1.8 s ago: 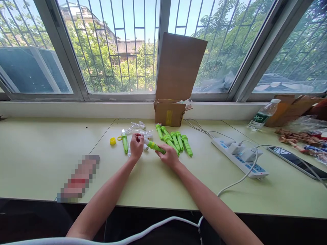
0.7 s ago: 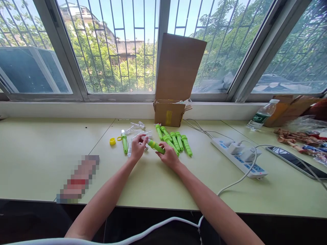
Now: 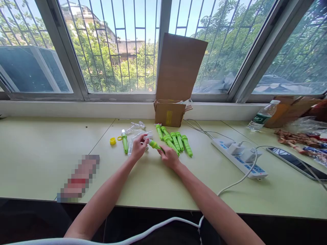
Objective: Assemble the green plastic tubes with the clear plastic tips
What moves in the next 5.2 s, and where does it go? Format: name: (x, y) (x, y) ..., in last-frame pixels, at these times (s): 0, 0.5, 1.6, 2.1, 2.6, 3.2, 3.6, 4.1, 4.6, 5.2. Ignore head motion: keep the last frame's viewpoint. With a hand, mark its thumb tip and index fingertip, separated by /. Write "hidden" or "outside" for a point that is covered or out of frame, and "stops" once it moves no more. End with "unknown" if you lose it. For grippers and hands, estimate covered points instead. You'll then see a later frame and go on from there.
clear plastic tip: (130, 148) (130, 148) hidden hidden (133, 136) (142, 136) (146, 139) stops
left hand: (149, 139)/(148, 136) (150, 141)/(150, 136) (137, 141)/(138, 139) (134, 146)/(134, 142) (138, 138)/(138, 132) (146, 139)/(146, 132) (148, 142)/(152, 136) (148, 144)/(151, 136) (150, 143)/(155, 138) (150, 140)/(146, 133)

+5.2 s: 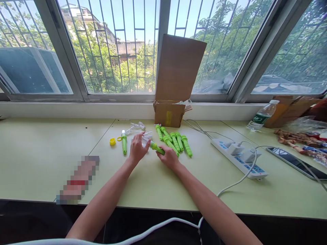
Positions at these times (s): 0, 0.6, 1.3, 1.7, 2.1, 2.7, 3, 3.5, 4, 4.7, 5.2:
left hand: (149, 141)/(146, 133) (148, 139)/(143, 136) (140, 135)/(139, 140) (139, 134)/(136, 144) (141, 135)/(138, 144) stops
right hand: (158, 153)/(156, 149) (157, 154)/(157, 150) (157, 152)/(157, 145) (164, 141)/(167, 140) stops

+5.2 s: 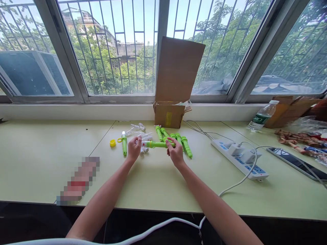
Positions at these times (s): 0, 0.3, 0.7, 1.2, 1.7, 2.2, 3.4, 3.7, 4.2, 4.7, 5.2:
right hand: (166, 141)/(167, 139) (166, 142)/(167, 138) (165, 142)/(165, 140) (161, 146)/(162, 142) (159, 146)/(160, 146) (161, 144)/(162, 145) (162, 142)/(164, 145) (161, 145)/(164, 144) (160, 148)/(161, 146) (160, 144)/(163, 149) (160, 146)/(160, 144)

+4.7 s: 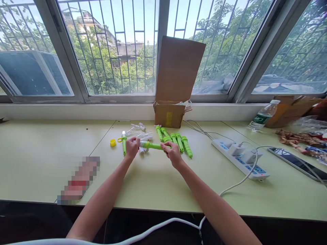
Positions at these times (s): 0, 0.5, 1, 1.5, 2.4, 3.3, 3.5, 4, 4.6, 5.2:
green plastic tube: (156, 146) (156, 145) (156, 146) (159, 149) (163, 148) (162, 152) stops
clear plastic tip: (141, 144) (140, 143) (142, 146) (145, 149) (148, 148) (148, 151) (148, 150) (149, 157) stops
left hand: (139, 140)/(139, 145) (140, 138)/(139, 143) (142, 140)/(140, 148) (145, 144)/(141, 151) (155, 151)/(147, 151) (149, 152)/(148, 151) (147, 150)/(150, 150) (156, 160)/(152, 158) (152, 160)/(151, 159) (149, 154)/(151, 154)
right hand: (161, 144)/(163, 148) (160, 145)/(160, 144) (160, 148)/(158, 143) (164, 147)/(165, 150) (167, 148)/(167, 149) (166, 153)/(167, 153) (166, 155)/(166, 157) (167, 148)/(167, 150) (167, 152)/(166, 152) (167, 156)/(167, 156)

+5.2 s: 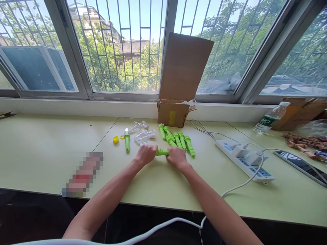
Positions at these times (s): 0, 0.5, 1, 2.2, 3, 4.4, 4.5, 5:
left hand: (151, 152)/(153, 152) (159, 161)/(154, 160) (153, 159)/(152, 157) (154, 159)/(152, 158) (154, 152)/(152, 151) stops
right hand: (169, 155)/(169, 155) (168, 146)/(166, 147) (169, 153)/(169, 153) (168, 147)/(163, 145) (170, 153)/(169, 155) stops

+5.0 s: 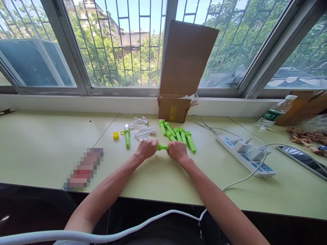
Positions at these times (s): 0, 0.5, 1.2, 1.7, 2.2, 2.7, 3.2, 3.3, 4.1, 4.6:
green plastic tube: (165, 147) (160, 143) (157, 137) (138, 131) (131, 133) stops
clear plastic tip: hidden (147, 136) (152, 120) (138, 118) (130, 125) stops
left hand: (154, 147)/(154, 146) (149, 138)/(150, 128) (160, 138)/(159, 141) (141, 132)/(138, 132) (134, 135)/(130, 134) (134, 136)/(131, 135) (136, 134)/(134, 134) (139, 133)/(137, 134) (157, 148)/(161, 135) (156, 148)/(157, 146)
right hand: (169, 147)/(170, 149) (163, 147)/(161, 144) (157, 148)/(157, 134) (158, 147)/(158, 137) (159, 147)/(157, 138) (159, 147)/(158, 139) (159, 147)/(158, 139) (159, 147)/(158, 139) (157, 152)/(156, 141) (158, 153)/(156, 145)

